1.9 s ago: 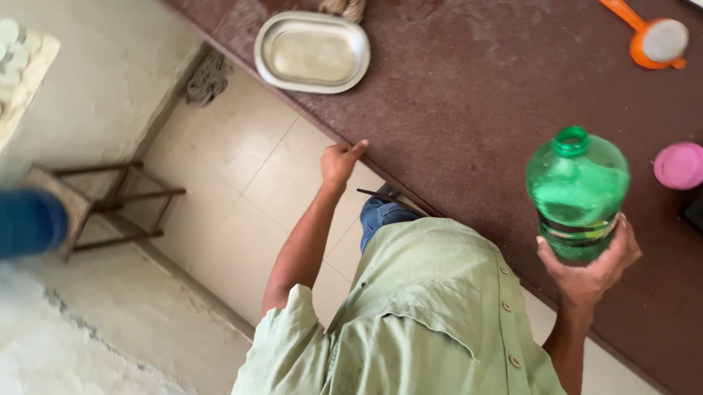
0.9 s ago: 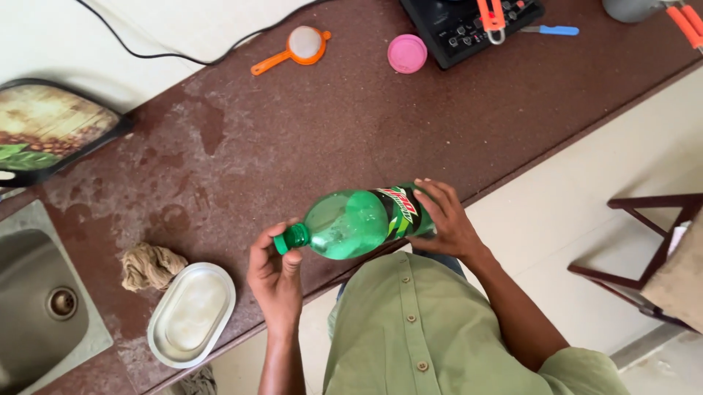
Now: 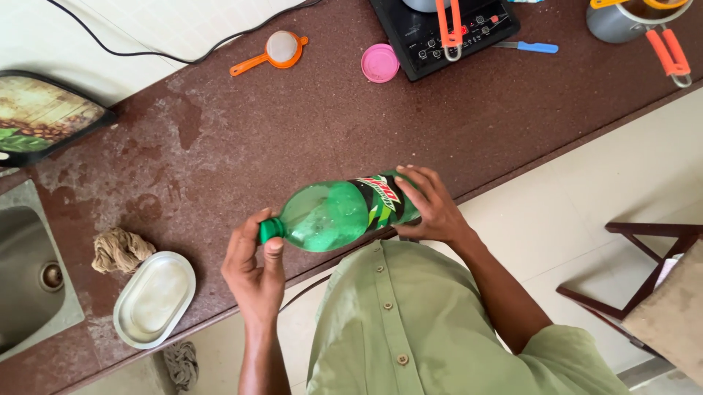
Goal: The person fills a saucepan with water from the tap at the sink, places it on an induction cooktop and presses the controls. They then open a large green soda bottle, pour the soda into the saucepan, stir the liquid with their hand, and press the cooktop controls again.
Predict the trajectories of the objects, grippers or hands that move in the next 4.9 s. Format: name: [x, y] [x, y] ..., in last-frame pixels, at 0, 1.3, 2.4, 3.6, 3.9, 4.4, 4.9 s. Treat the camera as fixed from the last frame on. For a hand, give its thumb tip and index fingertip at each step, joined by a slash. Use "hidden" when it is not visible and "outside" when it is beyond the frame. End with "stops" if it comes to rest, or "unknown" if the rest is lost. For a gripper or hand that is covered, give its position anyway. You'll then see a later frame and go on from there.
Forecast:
large green soda bottle: [345, 212] [331, 212] [335, 215] [336, 209] [332, 205] [353, 195] [361, 183]
small green bottle cap: [267, 230] [255, 236] [265, 241] [288, 234] [297, 215] hidden hidden
left hand: [282, 236]/[266, 212] [265, 241]/[244, 216] [275, 244]/[267, 224] [302, 234]/[289, 216] [313, 220]/[306, 195] [345, 200]/[342, 173] [356, 190]/[358, 161]
right hand: [396, 224]/[398, 179] [389, 222]/[383, 175] [384, 228]/[381, 180] [371, 223]/[368, 171] [359, 225]/[355, 168] [370, 225]/[368, 168] [432, 111]/[441, 60]

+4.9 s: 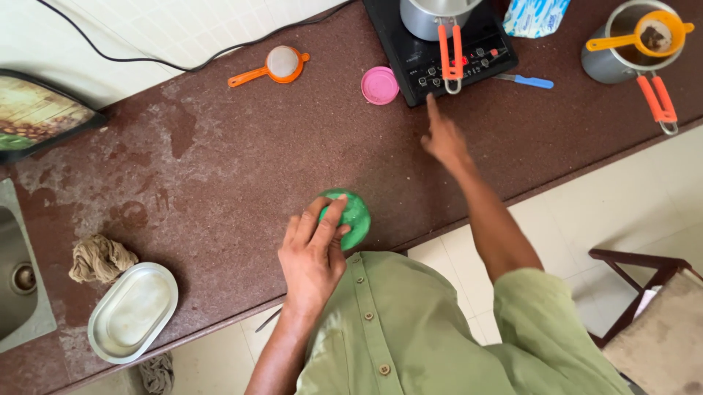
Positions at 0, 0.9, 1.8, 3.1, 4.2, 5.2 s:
large green soda bottle: [345, 219] [337, 212] [357, 202] [335, 225] [324, 224] [342, 180]
left hand: [341, 224]/[343, 199] [309, 217]/[299, 195] [341, 207]/[336, 183] [329, 228]/[326, 211] [305, 230]/[296, 208] [323, 196]/[308, 176]
right hand: [424, 140]/[434, 93] [438, 113]/[447, 69] [434, 113]/[445, 67] [397, 209]/[400, 178] [489, 27]/[474, 10] [471, 6]/[456, 7]

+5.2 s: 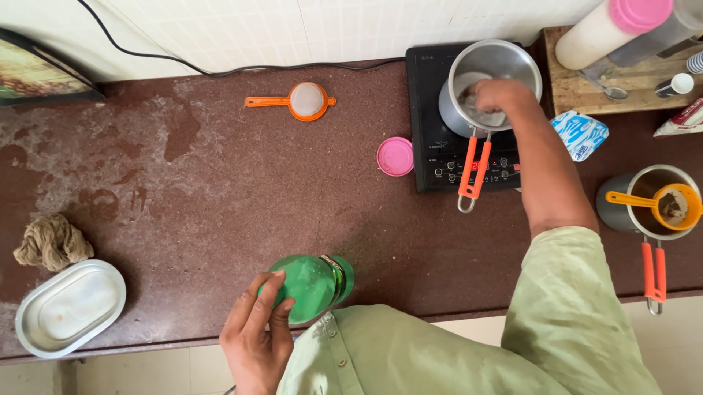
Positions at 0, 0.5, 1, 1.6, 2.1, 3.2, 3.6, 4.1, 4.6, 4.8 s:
large green soda bottle: [312, 285] [314, 285] [318, 284] [320, 283] [321, 284] [330, 278] stops
left hand: [288, 296]/[277, 274] [293, 293]/[284, 271] [297, 293]/[288, 271] [302, 293]/[293, 272] [304, 293]/[295, 272] [312, 288]/[306, 265] [313, 287]/[304, 265] [310, 289]/[303, 267] stops
right hand: [491, 109]/[477, 101] [491, 105]/[482, 102] [491, 105]/[484, 99] [494, 108]/[482, 101] [484, 105]/[479, 94] [488, 99]/[474, 92] [480, 101]/[475, 93] [487, 105]/[484, 103] [500, 98]/[474, 89] [495, 95]/[475, 83]

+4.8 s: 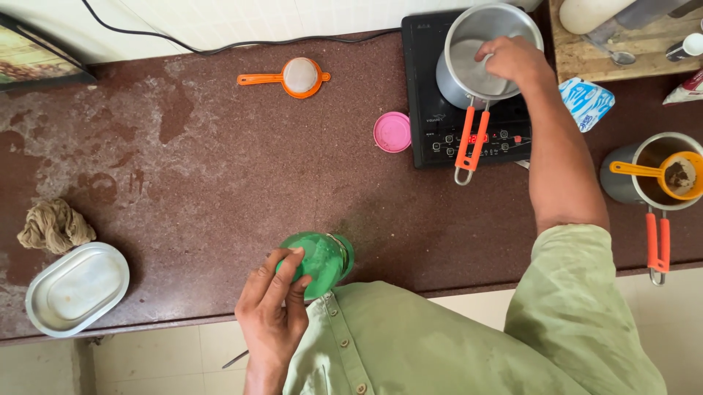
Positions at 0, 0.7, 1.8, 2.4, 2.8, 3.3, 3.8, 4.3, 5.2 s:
right hand: [499, 73]/[478, 61] [485, 79]/[477, 71] [486, 78]/[484, 65] [473, 64]/[466, 54] [469, 68]/[462, 62] [469, 77]/[464, 70] [468, 75]/[459, 65] [479, 83]/[473, 78] [502, 65]/[485, 53]

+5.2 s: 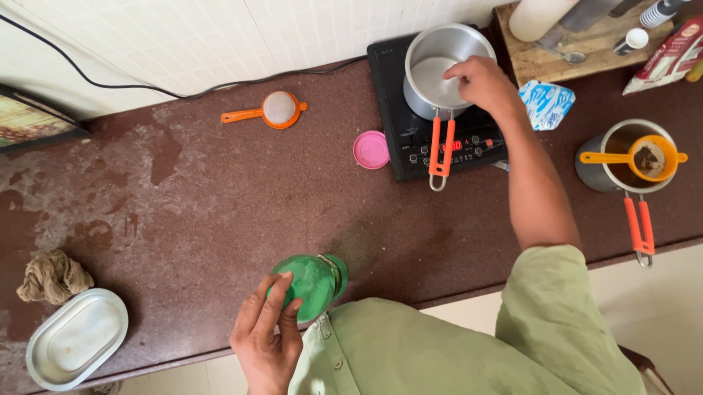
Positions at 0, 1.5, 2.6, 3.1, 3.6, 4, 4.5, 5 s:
large green soda bottle: [312, 284] [299, 306] [279, 313] [285, 310] [286, 308] [287, 309] [289, 303] [295, 293]
left hand: [296, 296]/[286, 276] [292, 316]/[289, 297] [273, 311]/[266, 293] [275, 308]/[267, 287] [275, 307]/[266, 286] [277, 309]/[268, 289] [277, 305]/[268, 285] [277, 300]/[266, 280]
right hand: [462, 84]/[445, 75] [383, 299]/[394, 303] [378, 302]/[386, 304] [378, 301]/[384, 302] [380, 289]/[388, 290] [392, 266]/[396, 261] [431, 223]/[437, 218] [448, 194]/[456, 187]

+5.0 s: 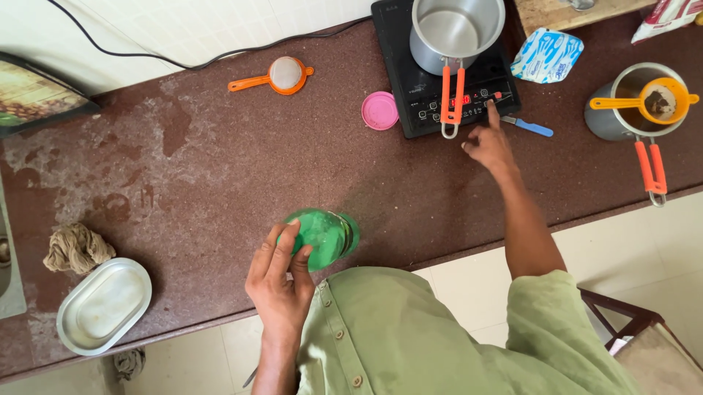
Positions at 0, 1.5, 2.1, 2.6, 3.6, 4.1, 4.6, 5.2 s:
left hand: [305, 245]/[294, 225] [313, 241]/[300, 220] [311, 241]/[298, 220] [311, 240]/[298, 220] [314, 238]/[302, 218] [314, 238]/[302, 218] [313, 239]/[299, 219] [319, 245]/[308, 226]
right hand: [464, 146]/[471, 139] [479, 148]/[481, 140] [482, 150]/[481, 140] [481, 149]/[482, 141] [480, 147]/[482, 138] [480, 146]/[483, 138] [486, 148]/[490, 143] [459, 75]/[448, 87]

